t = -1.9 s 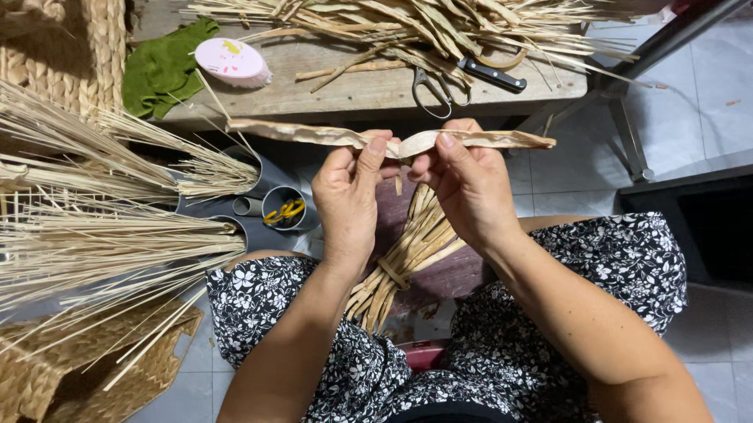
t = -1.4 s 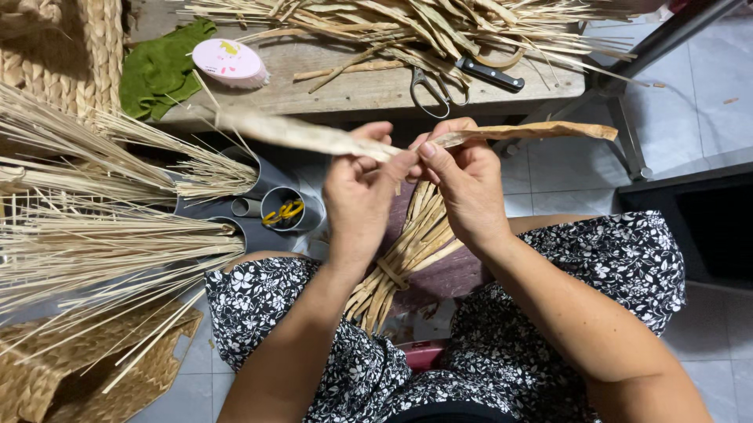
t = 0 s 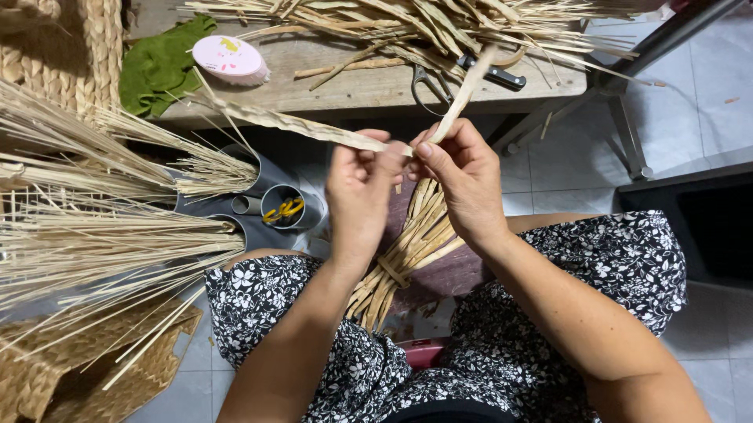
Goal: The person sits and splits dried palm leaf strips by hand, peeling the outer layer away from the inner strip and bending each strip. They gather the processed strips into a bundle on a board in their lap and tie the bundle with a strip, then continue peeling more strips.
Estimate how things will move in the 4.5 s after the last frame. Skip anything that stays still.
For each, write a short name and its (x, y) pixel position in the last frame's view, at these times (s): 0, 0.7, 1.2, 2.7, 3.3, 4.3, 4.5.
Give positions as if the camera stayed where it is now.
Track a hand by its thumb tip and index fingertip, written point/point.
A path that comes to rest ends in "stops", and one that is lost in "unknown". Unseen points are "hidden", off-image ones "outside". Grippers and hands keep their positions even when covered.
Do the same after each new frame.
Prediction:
dried palm leaf strip: (412, 149) (411, 152) (408, 152) (409, 160) (422, 166) hidden hidden
left hand: (389, 145)/(389, 143) (388, 145)/(390, 144) (378, 143)/(386, 144) (371, 137)/(371, 142) (405, 166)/(405, 162) (316, 125)/(311, 110) (395, 179)/(389, 163)
right hand: (426, 147)/(429, 144) (430, 143)/(430, 135) (424, 146)/(431, 141) (430, 147)/(433, 142) (426, 171)/(439, 124) (403, 103)/(403, 98) (438, 164)/(431, 157)

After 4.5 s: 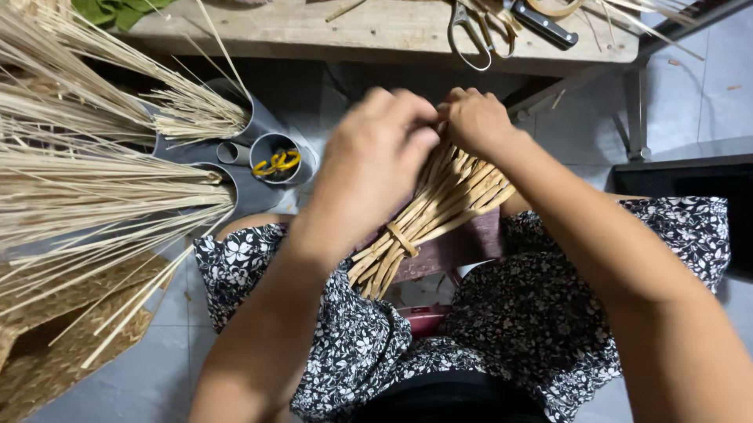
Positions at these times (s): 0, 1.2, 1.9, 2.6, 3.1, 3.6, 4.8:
dried palm leaf strip: hidden (481, 147) (490, 110) (486, 117) (485, 112) (480, 123) (473, 99)
left hand: (429, 139)/(424, 120) (477, 152)/(482, 131) (486, 132)/(474, 115) (486, 131)/(474, 124) (487, 137)/(467, 115) (476, 129)/(469, 119) (463, 111)/(450, 91)
right hand: (449, 125)/(443, 117) (498, 142)/(500, 124) (501, 122)/(498, 110) (491, 123)/(506, 118) (490, 119)/(489, 118) (484, 120)/(489, 114) (505, 90)/(500, 79)

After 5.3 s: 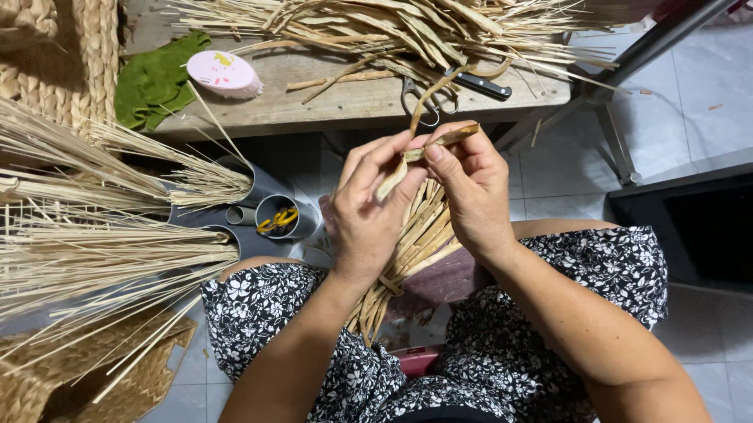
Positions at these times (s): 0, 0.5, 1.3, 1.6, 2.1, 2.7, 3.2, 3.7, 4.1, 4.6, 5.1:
dried palm leaf strip: (413, 154) (397, 154) (411, 152) (397, 154) (409, 155) (402, 156) (403, 156) (403, 157) (406, 156) (402, 156) (406, 162)
left hand: (409, 170)/(400, 146) (372, 152)/(387, 142) (402, 160)/(395, 149) (379, 150)/(387, 148) (402, 160)/(393, 149) (373, 148)/(380, 150) (376, 149)/(381, 147) (379, 149)/(383, 150) (371, 151)/(376, 150) (372, 151)/(376, 149) (374, 152)/(381, 154)
right hand: (437, 149)/(433, 139) (422, 149)/(425, 141) (433, 147)/(426, 141) (434, 145)/(428, 138) (432, 144)/(430, 139) (427, 145)/(427, 139) (413, 156)/(418, 143) (436, 139)/(433, 139) (421, 151)/(422, 144) (412, 160)/(415, 147) (422, 150)/(421, 148)

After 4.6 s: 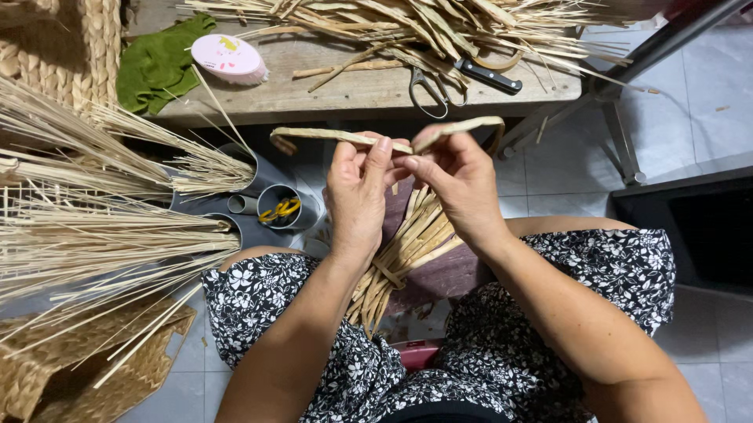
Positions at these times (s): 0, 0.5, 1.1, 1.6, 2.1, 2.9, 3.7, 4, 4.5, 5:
dried palm leaf strip: (412, 148) (416, 154) (414, 155) (413, 152) (406, 173) hidden hidden hidden hidden hidden
dried palm leaf strip: hidden hidden hidden hidden hidden hidden (457, 197) (476, 172) (536, 94) (434, 163)
left hand: (381, 141)/(385, 140) (383, 143)/(390, 145) (379, 141)/(386, 146) (409, 162)/(406, 154) (387, 172)/(396, 179) (318, 126)/(305, 104) (410, 271)/(408, 257) (401, 278)/(397, 259) (419, 250)/(415, 242) (437, 176)/(417, 160)
right hand: (422, 152)/(425, 139) (432, 142)/(431, 140) (439, 136)/(438, 135) (406, 168)/(417, 141) (404, 197)/(396, 173) unknown

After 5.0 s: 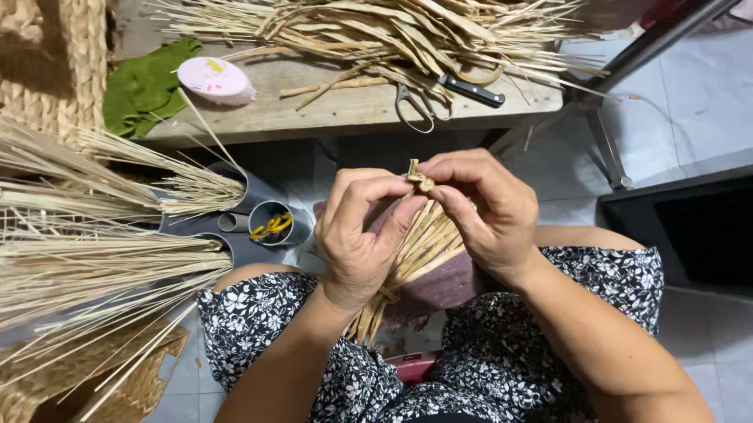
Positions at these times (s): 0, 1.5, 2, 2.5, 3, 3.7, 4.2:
dried palm leaf strip: (421, 182) (408, 183) (411, 181) (404, 174) (409, 168) (392, 163) (410, 161)
left hand: (424, 196)/(404, 181) (405, 190)/(392, 182) (410, 192)/(390, 169) (384, 174)/(386, 161) (401, 179)/(383, 150) (365, 161)/(381, 154) (404, 176)/(386, 150)
right hand: (436, 185)/(436, 169) (419, 187)/(420, 174) (445, 163)/(436, 160) (414, 183)/(420, 156) (439, 159)/(435, 152) (429, 164)/(423, 153) (430, 156)/(433, 149)

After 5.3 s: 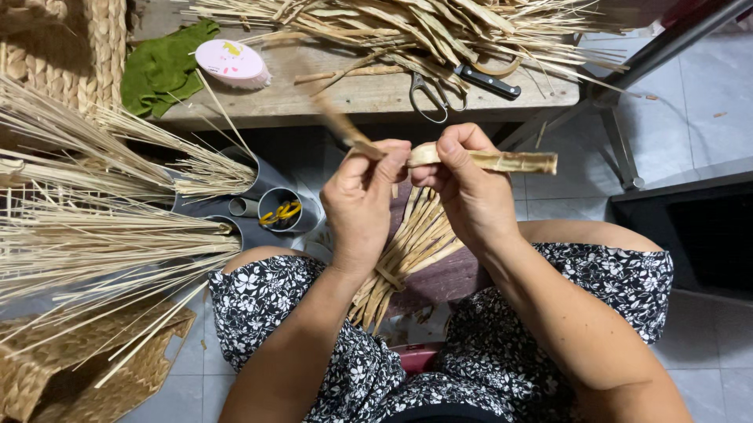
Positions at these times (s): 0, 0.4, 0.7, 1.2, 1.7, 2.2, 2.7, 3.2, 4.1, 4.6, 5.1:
dried palm leaf strip: (414, 155) (402, 155) (405, 150) (399, 152) (416, 152) (408, 158) (410, 159) (417, 157) stops
left hand: (401, 152)/(405, 146) (390, 150)/(393, 146) (388, 149)/(390, 140) (386, 147)/(392, 157) (401, 152)/(398, 150) (388, 148)/(391, 147) (389, 150)/(394, 155) (409, 156)/(403, 150) (393, 151)/(397, 149) (402, 152)/(398, 154) (401, 155)/(401, 157)
right hand: (451, 137)/(446, 142) (416, 163)/(423, 150) (439, 146)/(440, 145) (435, 153)/(434, 147) (439, 149)/(437, 142) (419, 158)/(423, 148) (438, 145)/(436, 141) (433, 146)/(433, 143) (432, 149)/(434, 148) (434, 147)/(434, 148) (424, 154)/(426, 150)

